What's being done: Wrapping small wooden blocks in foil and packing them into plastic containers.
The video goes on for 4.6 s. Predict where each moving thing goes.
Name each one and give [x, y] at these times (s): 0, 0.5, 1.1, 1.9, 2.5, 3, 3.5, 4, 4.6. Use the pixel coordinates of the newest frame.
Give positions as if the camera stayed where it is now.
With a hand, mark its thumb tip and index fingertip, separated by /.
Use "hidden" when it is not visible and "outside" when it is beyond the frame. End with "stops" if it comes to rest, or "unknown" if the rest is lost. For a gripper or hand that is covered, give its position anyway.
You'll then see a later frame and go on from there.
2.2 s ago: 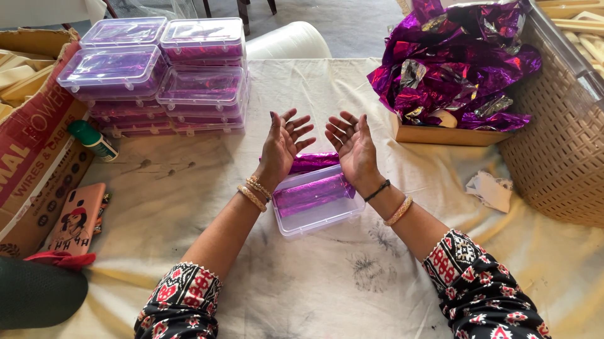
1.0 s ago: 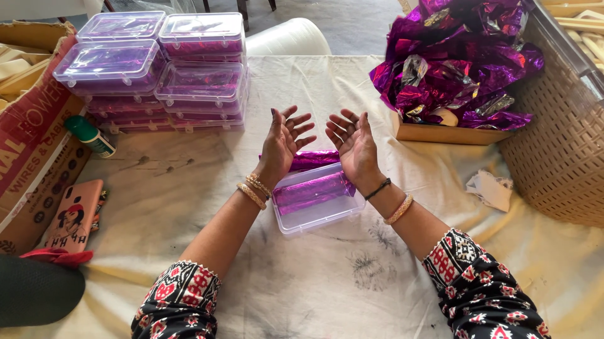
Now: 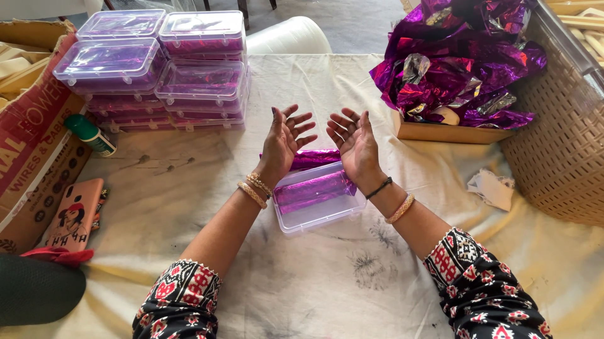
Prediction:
clear plastic container with hinged lid: [318, 198] [318, 198] [318, 198] [318, 198] [312, 196] [319, 176] stops
purple foil-wrapped block: [313, 158] [313, 158] [313, 158] [314, 155] [300, 147] [297, 144] stops
purple foil-wrapped block: [314, 190] [314, 190] [314, 190] [314, 190] [303, 191] [315, 171] stops
left hand: [272, 109]/[297, 105] [274, 108]/[299, 105] [310, 131]/[311, 129] [294, 167]/[299, 152] [282, 161]/[284, 144] [280, 159]/[283, 143] stops
right hand: [368, 111]/[345, 111] [369, 112]/[346, 111] [337, 124]/[329, 123] [344, 235]/[315, 198] [334, 217]/[316, 192] [357, 183]/[340, 158] [346, 173]/[343, 170] [310, 204]/[307, 194] [363, 192]/[325, 160]

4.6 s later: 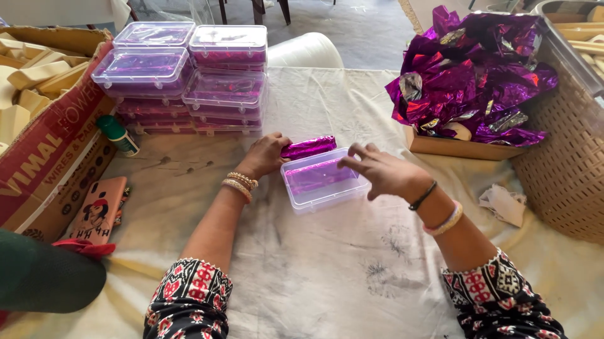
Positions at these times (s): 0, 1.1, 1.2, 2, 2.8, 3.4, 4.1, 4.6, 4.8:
clear plastic container with hinged lid: [325, 180] [315, 189] [315, 190] [313, 187] [339, 166] [349, 169] [348, 172] [350, 174] [354, 173]
purple foil-wrapped block: [306, 149] [306, 146] [305, 146] [304, 144] [296, 145] [296, 145] [301, 145] [321, 137] [354, 171]
purple foil-wrapped block: [322, 175] [315, 182] [315, 183] [314, 180] [336, 166] [352, 170] stops
left hand: [294, 161]/[292, 146] [292, 160]/[291, 144] [291, 160]/[289, 145] [290, 158]/[289, 142] [318, 190]/[329, 127] [300, 152]/[300, 120] [288, 151]/[286, 139] [306, 147]/[297, 140] [333, 175]/[329, 160]
right hand: [371, 199]/[335, 166] [346, 211]/[345, 203] [347, 217]/[347, 203] [344, 209]/[344, 206] [367, 178]/[374, 176] [393, 116]/[390, 109] [383, 137]/[381, 128] [383, 141]/[381, 130] [376, 135]/[380, 130]

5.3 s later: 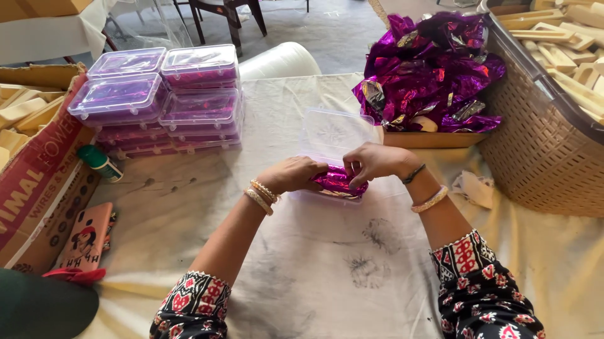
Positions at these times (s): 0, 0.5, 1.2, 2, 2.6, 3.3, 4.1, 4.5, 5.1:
clear plastic container with hinged lid: [334, 173] [334, 173] [334, 173] [334, 173] [334, 173] [331, 174] [322, 169] stops
purple foil-wrapped block: [335, 182] [335, 184] [329, 185] [328, 187] [328, 186] [322, 181] stops
purple foil-wrapped block: [336, 170] [336, 170] [329, 169] [329, 170] [328, 169] [322, 166] stops
left hand: [321, 188]/[323, 176] [321, 191]/[328, 175] [304, 179]/[307, 173] [298, 164]/[307, 156] [301, 170]/[302, 170] [308, 186]/[299, 165] [297, 159]/[285, 151] [302, 190]/[288, 174] [301, 207]/[312, 158]
right hand: [352, 186]/[353, 176] [354, 189]/[349, 176] [354, 191]/[351, 178] [355, 177]/[353, 165] [356, 170]/[345, 162] [362, 151]/[374, 135] [364, 187]/[345, 164] [353, 190]/[349, 173] [350, 197]/[340, 168]

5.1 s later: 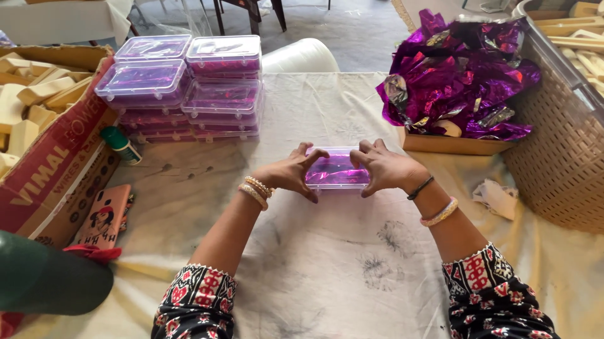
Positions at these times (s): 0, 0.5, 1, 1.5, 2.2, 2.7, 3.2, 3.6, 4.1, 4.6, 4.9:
clear plastic container with hinged lid: [337, 169] [333, 165] [292, 107] [231, 87] [223, 91] stops
purple foil-wrapped block: [337, 177] [331, 174] [285, 113] [228, 90] [222, 95] stops
purple foil-wrapped block: [337, 163] [330, 160] [286, 99] [228, 79] [224, 83] stops
left hand: [315, 204]/[329, 155] [310, 194]/[323, 152] [272, 135]/[262, 84] [194, 95]/[191, 86] [207, 94]/[206, 88] [303, 152]/[302, 149] [365, 181]/[365, 177] [431, 189]/[431, 185] [416, 210]/[421, 207] stops
right hand: [365, 197]/[357, 167] [360, 195]/[353, 166] [333, 119]/[336, 99] [260, 84]/[268, 70] [276, 118]/[278, 102] [448, 111]/[453, 97] outside outside outside outside outside

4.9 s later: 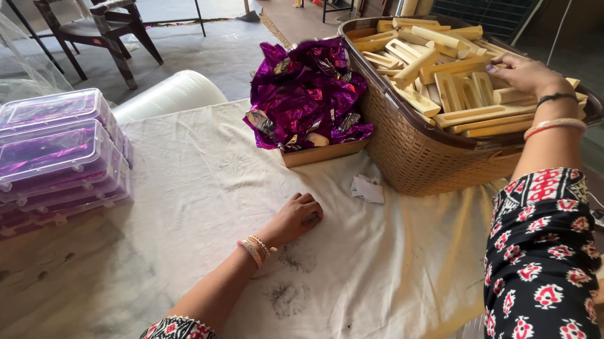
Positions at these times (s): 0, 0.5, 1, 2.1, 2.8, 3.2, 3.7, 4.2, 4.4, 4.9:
grooved wooden block: hidden hidden [520, 68] [533, 33] [317, 173] [297, 183] [297, 183] [296, 184] [298, 183] [291, 184]
grooved wooden block: hidden hidden hidden hidden [550, 103] [550, 103] [551, 101] outside outside [384, 142]
left hand: [317, 221]/[320, 216] [314, 221]/[316, 216] [313, 221]/[316, 216] [316, 219]/[318, 214] [312, 197]/[308, 183] [290, 193]/[287, 183] [291, 195]/[290, 187] [291, 195]/[290, 188] [292, 196]/[290, 188] [296, 191]/[291, 174]
right hand: [488, 66]/[493, 61] [503, 77]/[515, 64] [503, 73]/[517, 67] outside [327, 158]/[327, 149] [467, 59]/[468, 65] [551, 100]/[572, 98] outside outside [398, 125]/[399, 122]

